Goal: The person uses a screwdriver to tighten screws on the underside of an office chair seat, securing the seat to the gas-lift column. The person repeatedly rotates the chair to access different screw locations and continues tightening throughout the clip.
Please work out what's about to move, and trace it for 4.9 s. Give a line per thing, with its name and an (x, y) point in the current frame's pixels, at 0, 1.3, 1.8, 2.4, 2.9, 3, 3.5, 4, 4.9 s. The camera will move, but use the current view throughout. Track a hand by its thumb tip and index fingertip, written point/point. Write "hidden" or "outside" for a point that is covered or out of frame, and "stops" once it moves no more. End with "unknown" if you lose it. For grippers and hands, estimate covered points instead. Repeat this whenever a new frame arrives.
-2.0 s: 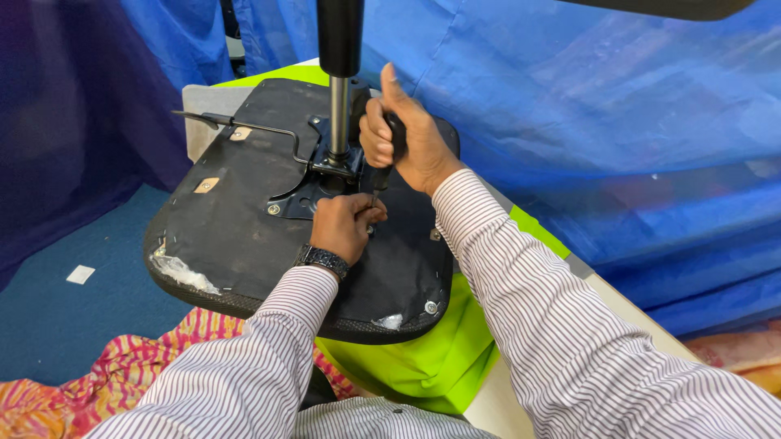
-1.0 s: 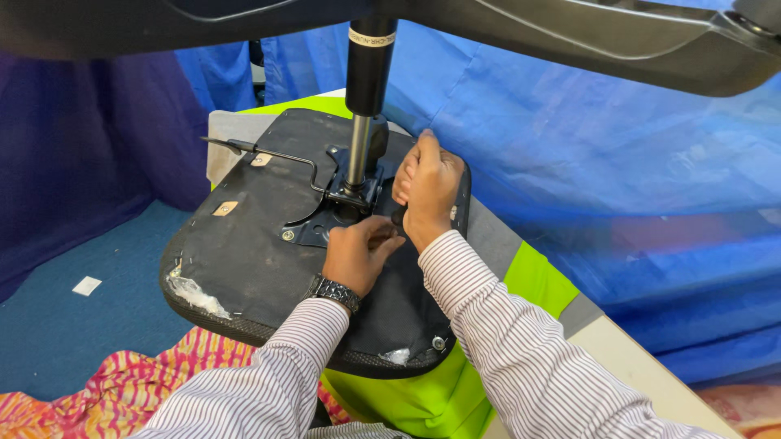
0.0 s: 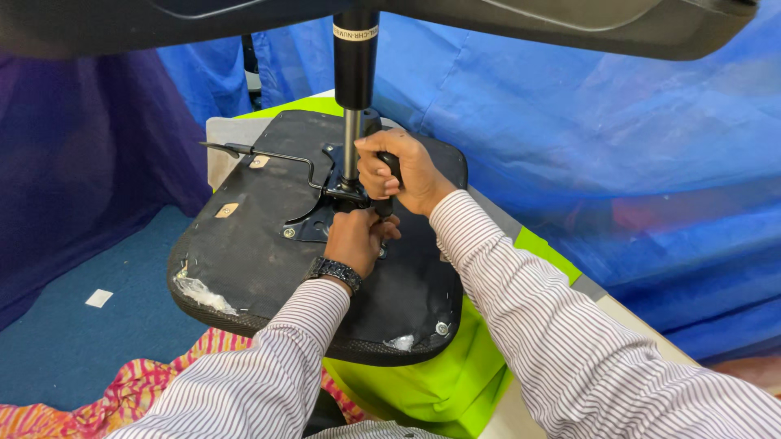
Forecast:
black-handled screwdriver: (386, 195) (387, 193) (388, 188) (398, 199) (397, 189) (394, 188) (403, 201) (395, 194) (401, 191)
left hand: (382, 224)/(390, 220) (381, 231)/(390, 223) (389, 221)/(390, 216) (395, 226)/(393, 217) (388, 226)/(390, 216) (389, 224)/(389, 215) (399, 228)/(396, 217) (385, 229)/(389, 217) (384, 227)/(390, 216)
right hand: (370, 133)/(396, 168) (371, 140)/(394, 172) (371, 131)/(387, 155) (402, 126)/(405, 159) (392, 128)/(399, 159) (386, 129)/(399, 160) (420, 120)/(412, 160) (386, 135)/(406, 166) (401, 133)/(415, 165)

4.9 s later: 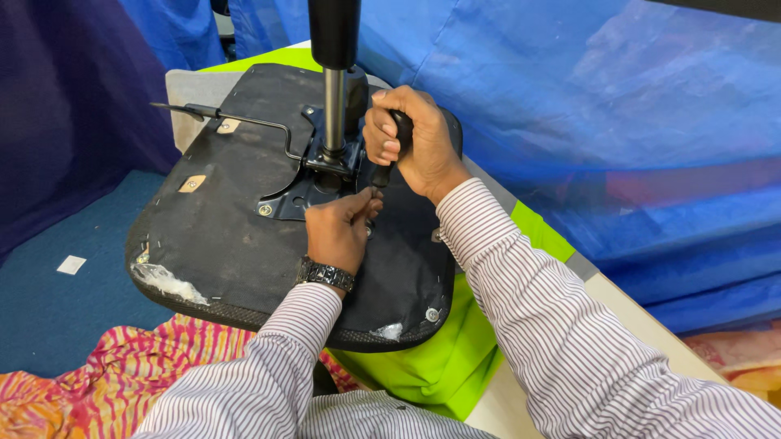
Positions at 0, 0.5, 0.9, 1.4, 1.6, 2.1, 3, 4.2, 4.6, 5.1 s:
black-handled screwdriver: (387, 162) (387, 167) (391, 175) (391, 171) (388, 170) (394, 172) (397, 179) (391, 175) (393, 163) (393, 173)
right hand: (385, 93)/(403, 131) (383, 101)/(395, 141) (398, 105)/(411, 146) (400, 94)/(410, 140) (394, 92)/(410, 139) (402, 92)/(414, 135) (420, 104)/(420, 144) (419, 78)/(415, 124) (401, 81)/(413, 125) (408, 87)/(415, 131)

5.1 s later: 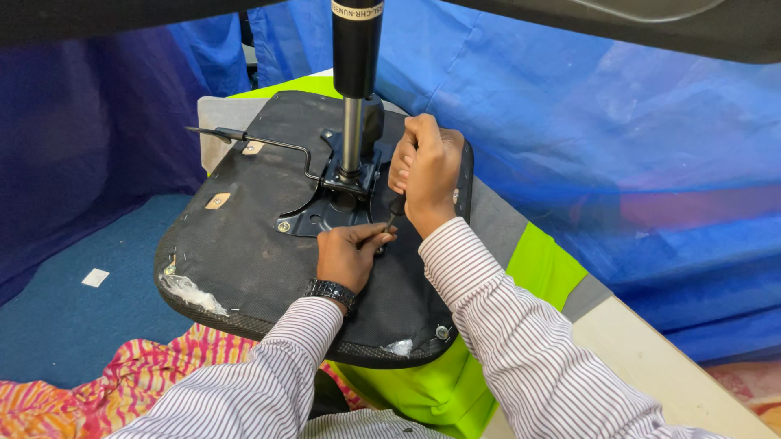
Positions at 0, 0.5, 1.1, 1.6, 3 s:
right hand: (415, 117)/(421, 158) (395, 116)/(425, 156) (397, 118)/(403, 161) (391, 118)/(416, 155) (441, 141)/(434, 169)

